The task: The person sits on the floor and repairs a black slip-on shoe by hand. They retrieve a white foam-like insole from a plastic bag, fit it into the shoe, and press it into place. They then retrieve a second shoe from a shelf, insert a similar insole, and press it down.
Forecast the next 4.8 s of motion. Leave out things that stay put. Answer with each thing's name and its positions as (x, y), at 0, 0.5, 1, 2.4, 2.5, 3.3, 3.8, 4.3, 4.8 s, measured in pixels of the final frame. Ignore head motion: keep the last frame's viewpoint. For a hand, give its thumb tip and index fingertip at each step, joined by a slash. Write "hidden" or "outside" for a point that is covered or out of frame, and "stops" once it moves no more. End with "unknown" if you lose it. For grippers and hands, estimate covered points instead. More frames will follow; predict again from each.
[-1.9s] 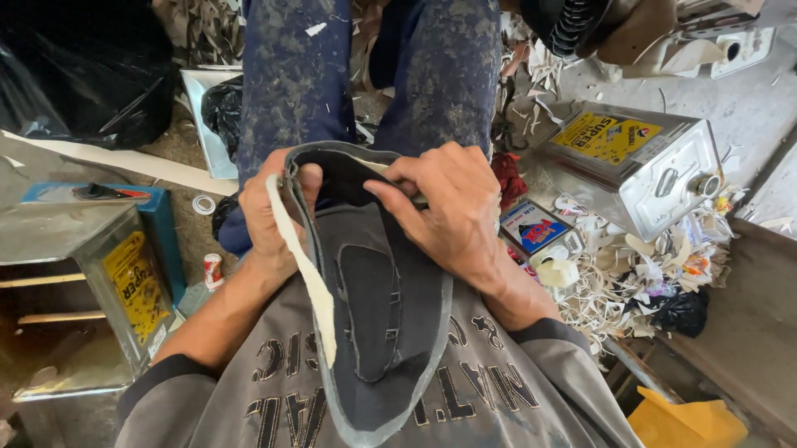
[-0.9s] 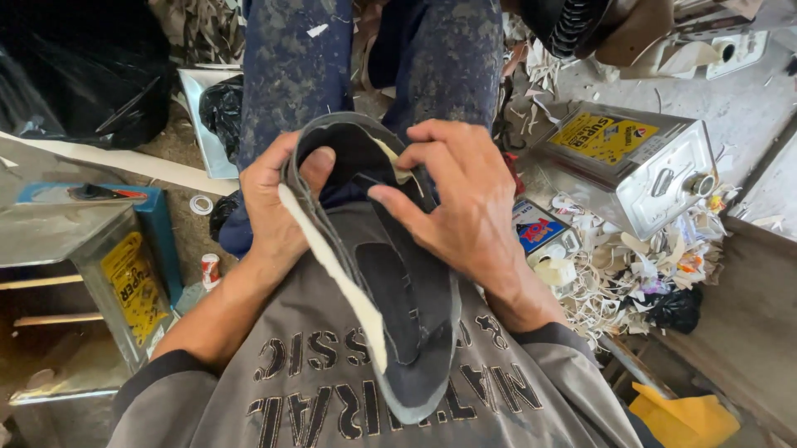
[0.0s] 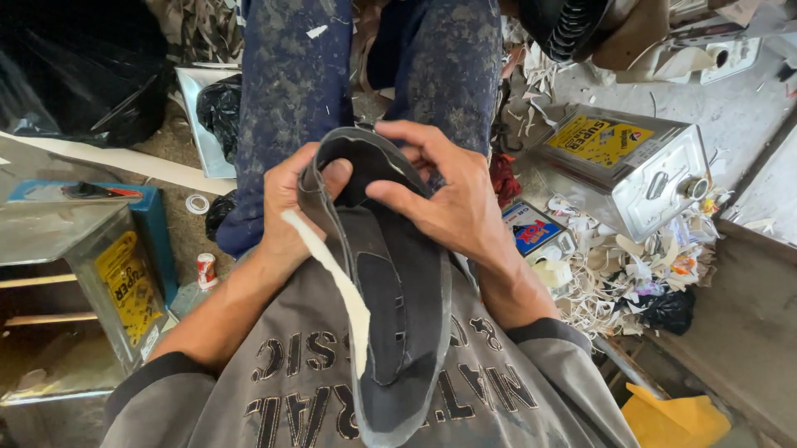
black shoe upper: (384, 280) (286, 140) (395, 131) (381, 113) (381, 113) (386, 190) stops
square metal tray: (203, 118) (213, 120) (217, 120) (188, 65) (178, 51) (387, 63) (425, 76) (450, 97) (450, 97)
small black plastic bag: (220, 115) (243, 120) (252, 123) (250, 97) (234, 94) (471, 93) (487, 112) (442, 88) (272, 20)
thin white strip: (339, 280) (360, 57) (487, 98) (487, 98) (487, 98) hidden hidden hidden hidden
left hand: (347, 163)/(354, 159) (403, 190)/(396, 181) (191, 100)/(172, 102) (212, 81)/(177, 81) (189, 77)/(141, 62) outside (511, 225)/(523, 83) (415, 131)/(406, 43) (338, 44)/(368, 42)
right hand: (370, 186)/(379, 130) (383, 157)/(385, 113) (508, 93)/(524, 61) (466, 48)/(492, 10) (467, 44)/(492, 9) (549, 137)/(532, 94) (578, 145)/(514, 129) (612, 96)/(524, 119) (427, 178)/(437, 162)

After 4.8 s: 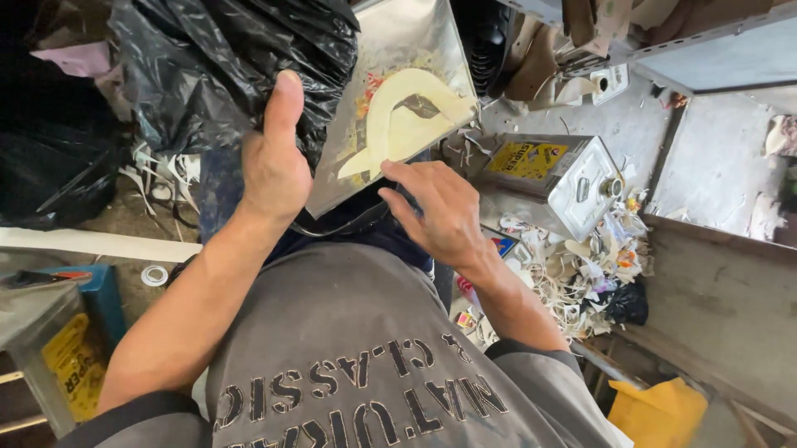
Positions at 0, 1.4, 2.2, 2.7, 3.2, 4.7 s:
black shoe upper: (342, 221) (342, 221) (342, 221) (342, 221) (342, 221) (327, 171)
square metal tray: (386, 106) (386, 106) (386, 106) (326, 82) (199, 113) hidden
small black plastic bag: (230, 68) (361, 130) (418, 122) (392, 116) (291, 82) hidden
U-shaped cream insert: (408, 87) (493, 100) (460, 216) (419, 209) (372, 201) hidden
left hand: (292, 78)/(316, 81) (387, 179)/(362, 96) (439, 165)/(494, 107) (269, 100)/(211, 61) (120, 80)/(151, 58) (230, 131)/(240, 136)
right hand: (383, 187)/(389, 170) (582, 94)/(614, 43) (467, 232)/(468, 192) (465, 215)/(496, 176) (360, 152)/(377, 118) (402, 160)/(406, 141)

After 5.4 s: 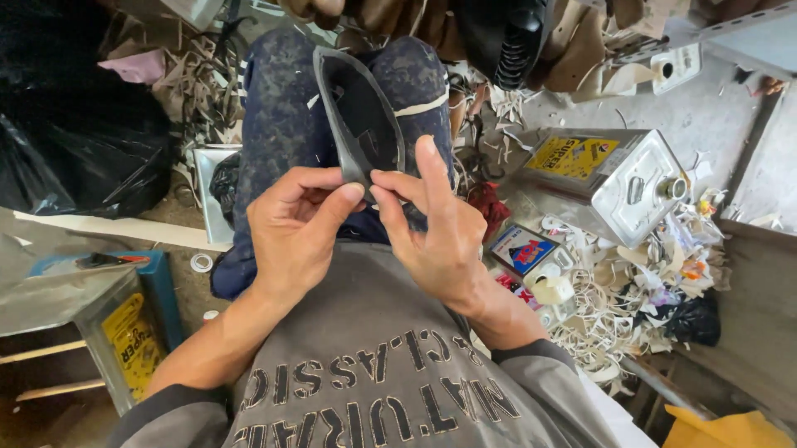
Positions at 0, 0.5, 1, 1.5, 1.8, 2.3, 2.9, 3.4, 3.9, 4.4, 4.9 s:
black shoe upper: (359, 124) (356, 121) (355, 124) (349, 126) (345, 118) (352, 122) (352, 129) (355, 133) (357, 140) (347, 149) (358, 160)
left hand: (354, 190)/(346, 176) (353, 195)/(349, 184) (339, 187)/(337, 178) (330, 186)/(330, 175) (345, 186)/(338, 172) (333, 186)/(331, 198) (351, 215)/(339, 192) (333, 196)/(332, 205) (342, 208)/(329, 224) (302, 187)/(282, 208) (308, 158)/(299, 185)
right hand: (378, 185)/(424, 142) (380, 185)/(386, 149) (359, 198)/(400, 127) (361, 183)/(370, 130) (353, 172)/(365, 137) (373, 164)/(398, 103) (349, 194)/(363, 151) (404, 181)/(407, 127) (424, 144)/(416, 101) (381, 174)/(383, 136) (358, 179)/(339, 176)

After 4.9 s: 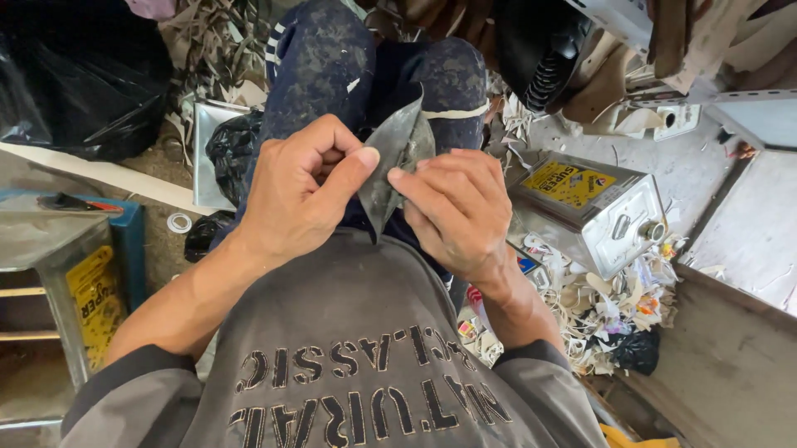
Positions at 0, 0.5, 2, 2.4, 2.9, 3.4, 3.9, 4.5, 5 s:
black shoe upper: (396, 156) (377, 183) (379, 153) (369, 144) (351, 126) (415, 162) (450, 172) (446, 161) (448, 160)
U-shaped cream insert: hidden hidden hidden hidden (457, 194) (547, 258) (502, 94) (497, 82) (500, 77)
left hand: (370, 151)/(351, 177) (368, 138)/(355, 167) (373, 115)/(395, 128) (361, 109)/(358, 111) (325, 94)/(324, 94) (395, 124)/(407, 116) (444, 136)/(439, 140) stops
right hand: (411, 181)/(395, 176) (390, 209)/(379, 208) (399, 141)/(387, 130) (392, 161)/(385, 142) (469, 208)/(474, 191) (591, 281)/(585, 277) (493, 112)/(504, 96) (484, 110)/(500, 93) (484, 107)/(501, 85)

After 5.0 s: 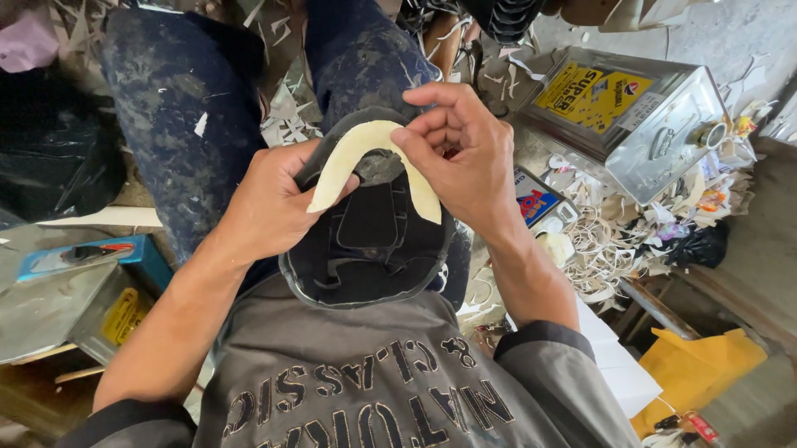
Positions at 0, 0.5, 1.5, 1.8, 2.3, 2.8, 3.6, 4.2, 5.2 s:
black shoe upper: (367, 212) (364, 211) (357, 204) (355, 203) (355, 204) (364, 195) (363, 193) (371, 193) (369, 196)
U-shaped cream insert: (374, 134) (375, 136) (280, 252) (292, 296) (288, 277) (291, 267) (297, 257) (323, 264) (319, 260)
left hand: (357, 179)/(354, 180) (315, 212)/(351, 189) (297, 281)/(295, 252) (277, 282)/(289, 265) (283, 286)/(297, 267) (291, 276)/(296, 245) (290, 255)/(301, 249) (309, 263)/(319, 258) (314, 249)/(319, 254)
right hand: (396, 131)/(408, 100) (394, 135)/(406, 96) (344, 244)/(373, 177) (321, 307)/(340, 276) (309, 223)/(326, 180) (313, 273)/(317, 217) (333, 309)/(374, 216) (348, 255)/(382, 196) (351, 262)/(401, 185)

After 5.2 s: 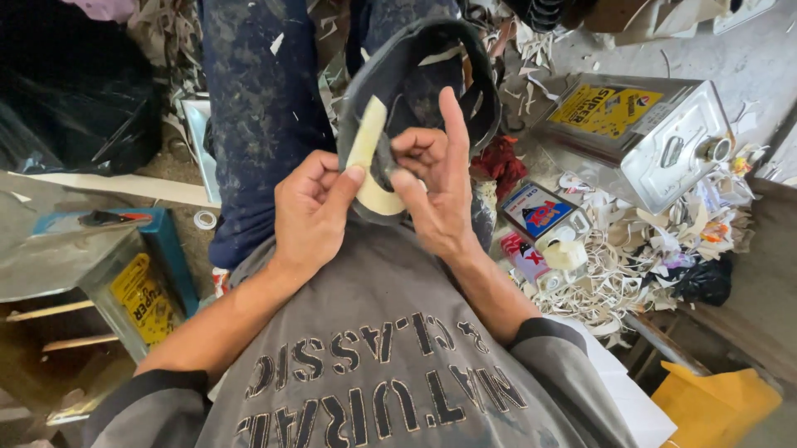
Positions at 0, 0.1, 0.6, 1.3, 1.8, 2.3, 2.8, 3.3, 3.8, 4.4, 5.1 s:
black shoe upper: (417, 112) (417, 109) (422, 121) (408, 120) (397, 112) (384, 89) (382, 83) (379, 78) (376, 79) (370, 66) (379, 73)
U-shaped cream insert: (361, 174) (358, 175) (363, 184) (347, 183) (336, 185) (302, 123) (298, 96) (300, 94) (302, 94) (295, 81) (298, 81)
left hand: (354, 170)/(358, 176) (352, 172)/(354, 177) (359, 172)/(344, 185) (359, 161)/(350, 160) (332, 135)/(325, 108) (325, 154)/(325, 136) (307, 137)/(306, 125) (317, 137)/(321, 128) (319, 133)/(324, 120) (329, 145)/(327, 153) (319, 147)/(320, 149)
right hand: (395, 170)/(451, 96) (389, 189)/(449, 89) (371, 166)/(407, 86) (366, 156)/(390, 80) (347, 176)/(367, 108) (380, 108)/(371, 83) (325, 172)/(352, 135) (341, 170)/(352, 136) (344, 168)/(349, 129) (367, 142)/(371, 70) (397, 105)/(421, 33)

